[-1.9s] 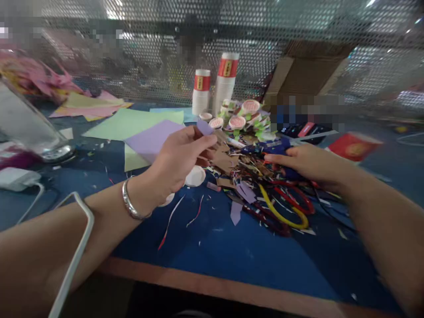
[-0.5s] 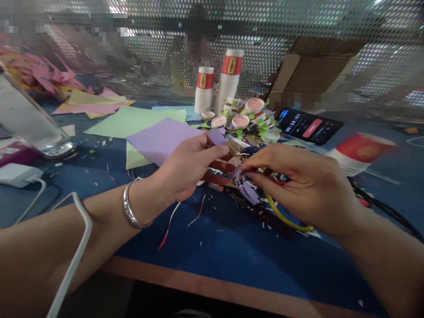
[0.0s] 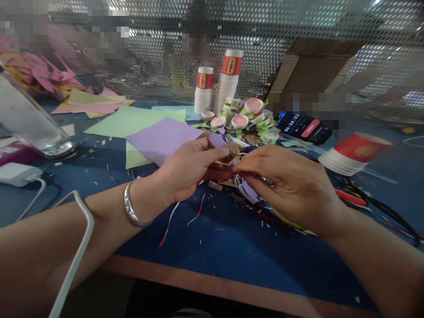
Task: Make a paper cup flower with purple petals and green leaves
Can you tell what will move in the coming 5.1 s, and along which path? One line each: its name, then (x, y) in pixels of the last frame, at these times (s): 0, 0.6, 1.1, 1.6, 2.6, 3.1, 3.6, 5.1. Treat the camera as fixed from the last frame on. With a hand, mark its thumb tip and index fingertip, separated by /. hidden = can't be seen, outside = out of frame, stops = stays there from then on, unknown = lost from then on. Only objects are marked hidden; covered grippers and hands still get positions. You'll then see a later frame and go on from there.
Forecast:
cardboard piece with purple petal: (224, 145) (224, 143) (230, 145) (232, 147) (234, 149) (235, 150) stops
purple paper petal: (233, 168) (235, 166) (244, 166) (241, 169) (243, 170) stops
left hand: (232, 151)/(229, 152) (231, 145)/(230, 149) (235, 154)/(233, 154) (235, 154)/(227, 158) (238, 158)/(237, 162) (241, 157)/(239, 163) (240, 157)/(238, 164) (246, 169)/(242, 164)
right hand: (247, 172)/(229, 176) (239, 166)/(241, 169) (245, 163)/(248, 162) (243, 166)/(247, 157) (246, 168)/(248, 156) stops

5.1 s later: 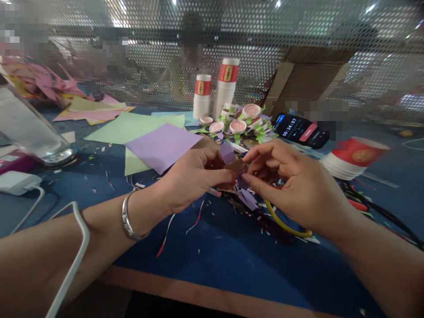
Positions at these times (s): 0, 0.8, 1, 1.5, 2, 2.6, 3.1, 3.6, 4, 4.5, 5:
cardboard piece with purple petal: (232, 160) (234, 163) (235, 163) (233, 164) (233, 164) (224, 176) (231, 184) (230, 192) (223, 203) (222, 200) (225, 194)
purple paper petal: (242, 179) (243, 181) (243, 181) (242, 183) (243, 183) hidden hidden (249, 191) (247, 202) (241, 202) (245, 198)
left hand: (244, 176)/(239, 170) (246, 178)/(239, 174) (245, 179)/(239, 175) (245, 182)/(241, 176) (247, 182)/(238, 173) (239, 184)/(232, 172) (246, 187)/(235, 180) (227, 155)/(224, 158) (224, 169)/(224, 160) (183, 172)/(183, 176) (198, 178)/(190, 174)
right hand: (243, 177)/(244, 163) (243, 176)/(244, 160) (243, 176)/(243, 161) (242, 178)/(244, 162) (245, 171)/(246, 158) (239, 182)/(245, 168) (232, 196)/(235, 177) (228, 203)/(234, 186) (222, 216)/(228, 199) (220, 212)/(228, 202) (224, 205)/(232, 193)

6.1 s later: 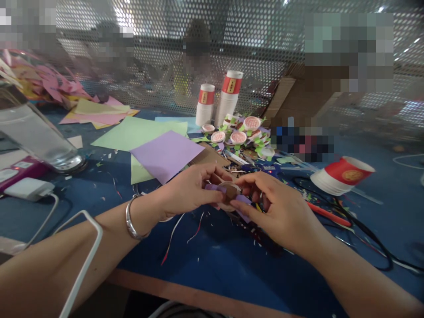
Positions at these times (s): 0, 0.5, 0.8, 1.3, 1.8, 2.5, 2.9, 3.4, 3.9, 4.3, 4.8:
cardboard piece with purple petal: (227, 192) (229, 193) (228, 192) (218, 170) (212, 162) (211, 160) (209, 155) (210, 157) (214, 166) (217, 172) (213, 165)
purple paper petal: (242, 200) (238, 188) (236, 182) (232, 171) (225, 162) (224, 159) (221, 154) (221, 155) (223, 159) (224, 161) (225, 165)
white paper cup bottom: (229, 196) (232, 196) (231, 195) (219, 172) (212, 164) (210, 163) (208, 158) (209, 159) (214, 165) (218, 173) (213, 167)
white paper cup bottom: (166, 217) (166, 217) (166, 217) (166, 217) (161, 210) (191, 203) (194, 198) (194, 202) (208, 191) (207, 207) (201, 243)
left hand: (228, 199)/(233, 183) (233, 200)/(237, 181) (229, 200)/(237, 181) (217, 175)/(221, 162) (211, 167)/(215, 152) (210, 163)/(213, 149) (207, 160)/(209, 147) (207, 161)/(210, 147) (214, 170)/(216, 160) (219, 178)/(222, 167) (210, 169)/(215, 156)
right hand: (233, 200)/(234, 186) (243, 190)/(241, 182) (242, 190)/(240, 183) (239, 192)/(236, 190) (175, 222)/(171, 219) (203, 196)/(203, 200) (213, 190)/(202, 188) (191, 209)/(196, 193) (212, 203)/(210, 178) (222, 206)/(219, 185) (214, 220)/(193, 214)

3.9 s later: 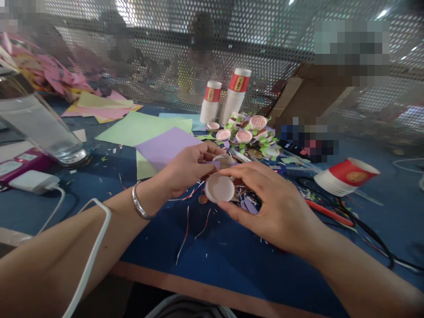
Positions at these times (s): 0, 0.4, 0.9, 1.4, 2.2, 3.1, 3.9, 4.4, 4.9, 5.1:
cardboard piece with purple petal: (223, 163) (226, 169) (221, 162) (221, 162) (221, 163) (226, 183) (224, 185) (225, 188) (227, 183) (227, 183)
white paper cup bottom: (224, 163) (227, 170) (222, 164) (222, 164) (222, 164) (233, 187) (233, 190) (235, 192) (237, 187) (236, 187)
white paper cup bottom: (219, 188) (218, 204) (211, 239) (207, 233) (223, 224) (244, 189) (243, 192) (246, 194) (247, 190) (247, 190)
left hand: (223, 167)/(225, 157) (227, 175)/(230, 165) (218, 166)/(223, 153) (219, 165)/(223, 153) (219, 166)/(223, 153) (233, 193)/(239, 177) (238, 206)/(243, 182) (239, 212)/(241, 183) (244, 204)/(252, 180) (242, 202)/(251, 180)
right hand: (223, 200)/(220, 175) (231, 204)/(229, 182) (223, 217)/(201, 210) (208, 261)/(212, 245) (217, 225)/(218, 209) (239, 198)/(239, 176) (241, 200)/(236, 179) (242, 204)/(238, 179) (244, 198)/(241, 177) (243, 200)/(241, 177)

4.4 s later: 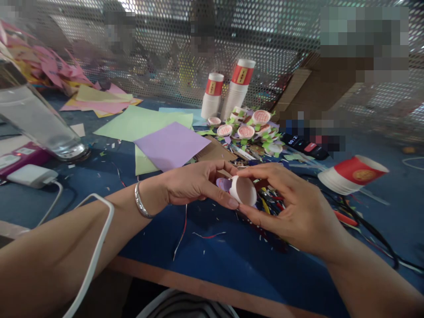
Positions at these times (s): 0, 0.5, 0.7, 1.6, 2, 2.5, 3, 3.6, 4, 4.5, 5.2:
cardboard piece with purple petal: (224, 185) (226, 179) (227, 180) (225, 178) (222, 177) (223, 176) (223, 181) (222, 180) (221, 181) (222, 179) hidden
white paper cup bottom: (235, 189) (236, 184) (236, 184) (234, 180) (233, 177) (239, 170) (236, 178) (237, 181) (236, 184) (239, 180) (237, 172)
white paper cup bottom: (245, 192) (247, 187) (247, 187) (243, 186) (243, 183) (242, 179) (241, 188) (240, 191) (239, 194) (243, 190) (240, 181)
left hand: (238, 210)/(241, 180) (243, 201)/(253, 177) (241, 200)/(251, 177) (238, 193)/(244, 167) (241, 192)/(242, 162) (241, 187)/(248, 174) (241, 196)/(251, 173) (232, 196)/(248, 174) (230, 198)/(246, 179) (238, 196)/(250, 176) (244, 186)/(238, 168)
right hand: (241, 201)/(238, 176) (243, 196)/(241, 173) (242, 197)/(241, 174) (239, 196)/(237, 175) (240, 193)/(239, 172) (255, 179)/(246, 175) (253, 183)/(244, 179) (252, 184)/(244, 182) (249, 187)/(243, 186) (247, 183)/(247, 178) (254, 181)/(252, 179)

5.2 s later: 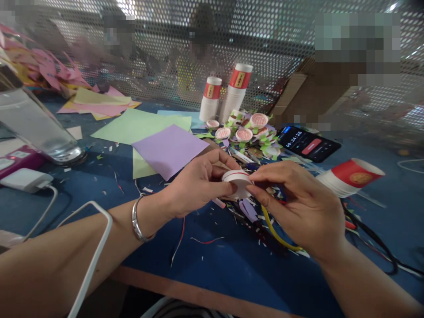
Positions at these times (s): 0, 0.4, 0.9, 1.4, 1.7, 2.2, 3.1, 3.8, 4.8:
white paper cup bottom: (235, 176) (238, 176) (238, 174) (238, 173) (239, 174) (242, 175) (238, 169) (244, 179) (243, 180)
white paper cup bottom: (238, 185) (241, 185) (241, 183) (241, 181) (243, 183) (244, 186) (241, 175) (250, 181) (249, 182)
left hand: (242, 190)/(236, 172) (247, 190)/(255, 169) (250, 185)/(253, 169) (251, 182)/(251, 163) (249, 184)/(253, 169) (253, 186)/(249, 167) (242, 168)/(242, 156) (243, 167)/(246, 166) (244, 168)/(245, 167)
right hand: (252, 185)/(250, 183) (256, 183)/(252, 183) (256, 183)/(251, 181) (258, 182)/(252, 180) (257, 182)/(254, 180) (252, 185)/(255, 176) (242, 191)/(253, 171) (242, 190)/(253, 175) (241, 191)/(249, 169)

